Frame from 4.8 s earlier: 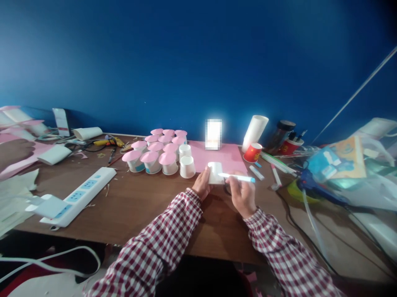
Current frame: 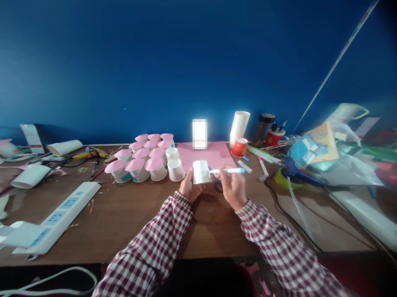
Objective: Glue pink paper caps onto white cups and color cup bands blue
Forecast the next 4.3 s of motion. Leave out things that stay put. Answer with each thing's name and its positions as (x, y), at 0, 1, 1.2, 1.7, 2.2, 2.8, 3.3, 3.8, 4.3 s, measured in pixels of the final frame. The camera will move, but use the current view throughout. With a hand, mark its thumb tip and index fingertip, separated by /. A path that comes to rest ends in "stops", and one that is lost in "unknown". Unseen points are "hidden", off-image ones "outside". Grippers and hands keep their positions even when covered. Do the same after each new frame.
white marker with blue end: (228, 171) (237, 167) (232, 169) (226, 175) (227, 177) (222, 183) (222, 177) stops
right hand: (222, 171)/(218, 174) (234, 164)/(227, 169) (226, 168)/(223, 169) (220, 175)/(218, 169) (221, 175)/(221, 173) (213, 181)/(213, 180) (214, 175)/(213, 177) stops

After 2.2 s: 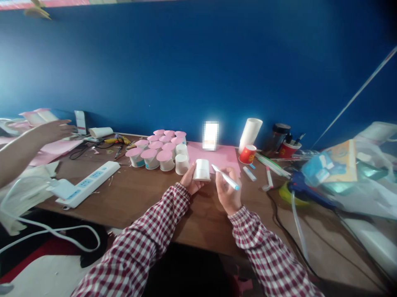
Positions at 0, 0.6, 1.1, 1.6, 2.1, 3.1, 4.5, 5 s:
right hand: (219, 174)/(220, 173) (211, 178)/(211, 177) (213, 173)/(212, 175) (212, 174)/(212, 175) (213, 173)/(213, 175) (214, 173)/(214, 173) (213, 175)/(213, 178) (213, 174)/(213, 178)

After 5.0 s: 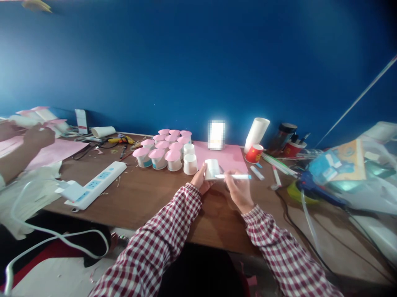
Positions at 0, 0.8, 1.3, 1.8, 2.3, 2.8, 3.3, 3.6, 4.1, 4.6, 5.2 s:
right hand: (226, 173)/(226, 177) (227, 173)/(226, 174) (226, 173)/(226, 176) (226, 173)/(226, 176) (225, 174)/(225, 178) (226, 174)/(225, 178) (225, 174)/(225, 178) (226, 174)/(225, 178) (226, 174)/(227, 179) (234, 170)/(233, 175) (225, 174)/(223, 172)

